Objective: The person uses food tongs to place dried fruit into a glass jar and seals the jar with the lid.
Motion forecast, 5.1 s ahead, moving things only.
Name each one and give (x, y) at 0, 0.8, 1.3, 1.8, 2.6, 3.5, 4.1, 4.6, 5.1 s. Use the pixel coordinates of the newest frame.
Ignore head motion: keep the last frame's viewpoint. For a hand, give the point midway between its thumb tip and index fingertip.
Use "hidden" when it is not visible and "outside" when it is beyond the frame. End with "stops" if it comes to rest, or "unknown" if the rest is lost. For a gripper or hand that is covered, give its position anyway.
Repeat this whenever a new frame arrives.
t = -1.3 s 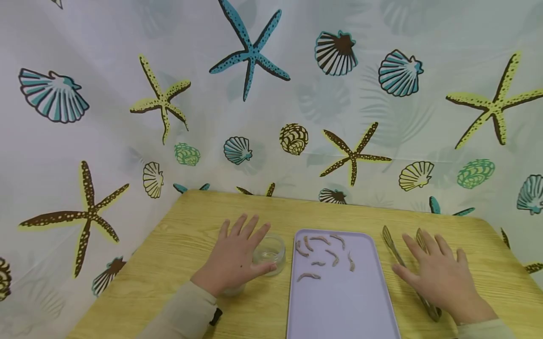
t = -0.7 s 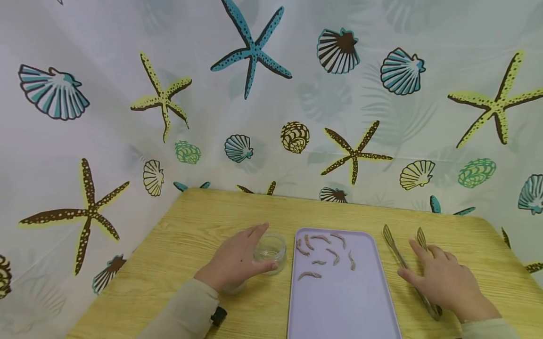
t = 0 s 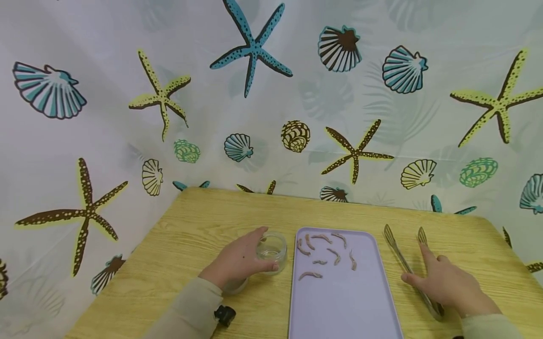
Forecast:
metal food tongs: (415, 270) (419, 270) (414, 244) (392, 246) (389, 263) (388, 257) (378, 248) (349, 236) (318, 235)
dried fruit strip: (354, 261) (354, 261) (354, 261) (354, 261) (354, 265) (349, 258) (337, 244) (310, 234) (281, 234)
right hand: (383, 249) (391, 259) (390, 241) (374, 245) (373, 260) (372, 256) (364, 246) (337, 236) (312, 234)

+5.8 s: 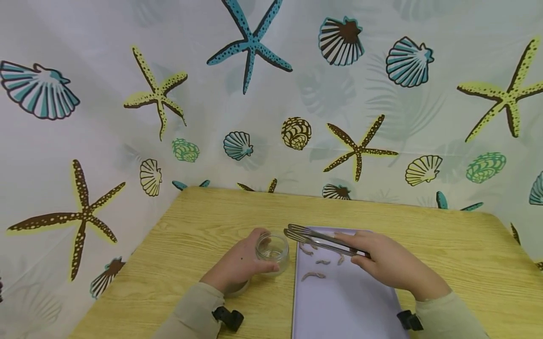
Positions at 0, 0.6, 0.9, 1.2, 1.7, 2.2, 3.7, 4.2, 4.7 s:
metal food tongs: (329, 243) (351, 249) (359, 252) (367, 256) (369, 258) (372, 256) (332, 240) (315, 236) (312, 237)
dried fruit strip: (341, 259) (341, 259) (341, 259) (341, 259) (342, 259) (344, 258) (303, 241) (285, 238) (282, 244)
right hand: (320, 240) (341, 246) (348, 250) (354, 253) (357, 254) (358, 253) (323, 236) (310, 233) (307, 234)

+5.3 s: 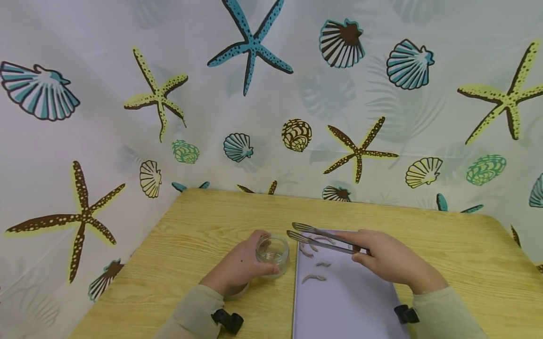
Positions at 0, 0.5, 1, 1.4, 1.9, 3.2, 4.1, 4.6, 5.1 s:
metal food tongs: (330, 241) (353, 242) (373, 248) (381, 252) (386, 252) (380, 245) (346, 245) (332, 253) (332, 252)
dried fruit strip: (343, 237) (343, 237) (343, 237) (343, 237) (343, 237) (333, 232) (299, 233) (284, 243) hidden
right hand: (321, 238) (341, 238) (357, 244) (367, 249) (370, 250) (364, 242) (338, 245) (324, 250) (325, 250)

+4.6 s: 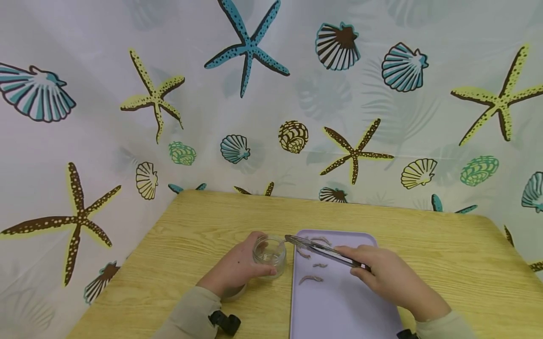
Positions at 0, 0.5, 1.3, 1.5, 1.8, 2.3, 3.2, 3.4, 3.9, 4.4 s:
metal food tongs: (329, 253) (329, 253) (350, 246) (354, 248) (355, 251) (355, 250) (356, 246) (353, 245) (339, 246) (328, 251)
dried fruit strip: (321, 239) (321, 239) (321, 239) (321, 239) (321, 239) (321, 239) (314, 232) (309, 231) (293, 233) (280, 238)
right hand: (320, 251) (322, 250) (339, 245) (343, 245) (345, 249) (344, 249) (344, 245) (341, 244) (331, 246) (321, 250)

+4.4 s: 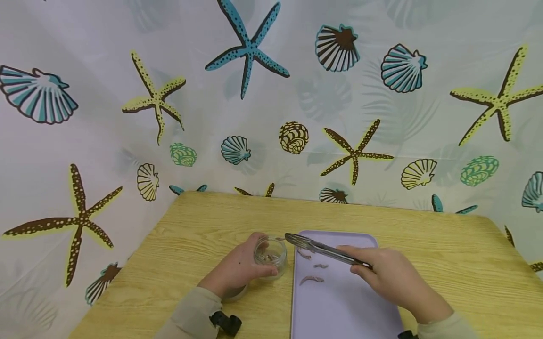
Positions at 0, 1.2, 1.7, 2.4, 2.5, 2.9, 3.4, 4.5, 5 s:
metal food tongs: (328, 251) (332, 250) (342, 252) (344, 255) (344, 255) (346, 252) (346, 252) (342, 255) (342, 249)
dried fruit strip: (308, 246) (308, 246) (308, 246) (306, 243) (306, 243) (307, 241) (303, 252) (302, 248) (299, 236)
right hand: (322, 250) (325, 249) (333, 250) stops

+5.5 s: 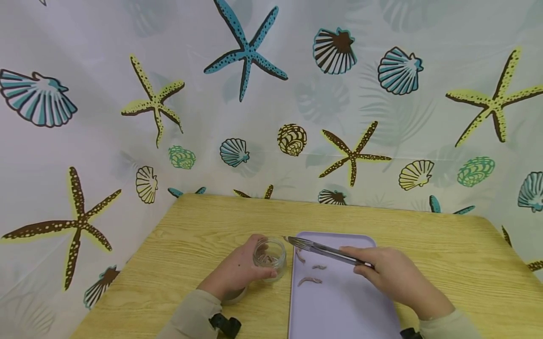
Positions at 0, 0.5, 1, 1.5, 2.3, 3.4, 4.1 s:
metal food tongs: (331, 252) (322, 256) (326, 256) (334, 260) (338, 263) (338, 255) (328, 255)
dried fruit strip: (286, 238) (275, 243) hidden hidden hidden hidden hidden
dried fruit strip: (300, 256) (300, 256) (300, 256) (300, 256) (301, 250) (297, 240) (282, 237)

